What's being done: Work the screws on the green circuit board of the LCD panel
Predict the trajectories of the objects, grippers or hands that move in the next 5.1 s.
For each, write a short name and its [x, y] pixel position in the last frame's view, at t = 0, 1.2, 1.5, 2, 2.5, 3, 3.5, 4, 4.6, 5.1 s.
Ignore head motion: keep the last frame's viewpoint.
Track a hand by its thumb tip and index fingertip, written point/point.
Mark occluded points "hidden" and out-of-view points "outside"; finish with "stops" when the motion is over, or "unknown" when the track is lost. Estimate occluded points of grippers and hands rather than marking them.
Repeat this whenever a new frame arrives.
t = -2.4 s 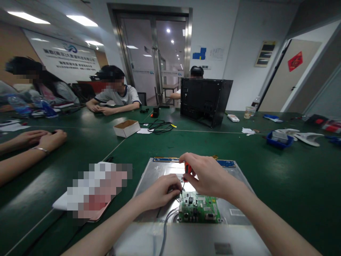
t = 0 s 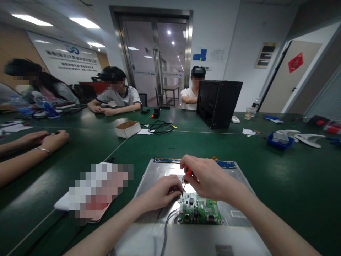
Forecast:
right hand: [188, 177]/[181, 171] [187, 179]/[185, 175] [186, 179]/[186, 170] [181, 172]/[188, 169] [188, 177]/[180, 167] [184, 175]/[184, 172] [187, 177]/[180, 168] [185, 180]/[179, 173] [186, 184]/[181, 177] [181, 180]/[183, 173]

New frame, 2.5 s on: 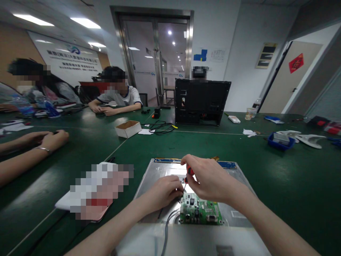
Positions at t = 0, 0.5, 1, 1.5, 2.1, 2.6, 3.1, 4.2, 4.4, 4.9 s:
right hand: [188, 177]/[181, 167] [185, 175]/[184, 172] [187, 177]/[181, 168] [186, 180]/[179, 173] [186, 184]/[182, 177] [182, 180]/[183, 173] [189, 180]/[182, 171] [185, 177]/[186, 175] [182, 179]/[184, 173] [181, 176]/[179, 174]

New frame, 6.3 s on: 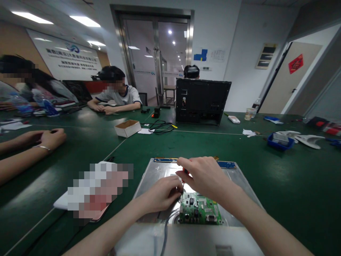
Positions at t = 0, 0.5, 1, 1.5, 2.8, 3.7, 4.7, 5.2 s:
right hand: [179, 173]/[181, 170] [180, 175]/[186, 171] [181, 177]/[187, 174] [182, 177]/[186, 174] [179, 174]/[188, 175] [184, 173]/[186, 171] [185, 178]/[180, 168] [180, 175]/[182, 172]

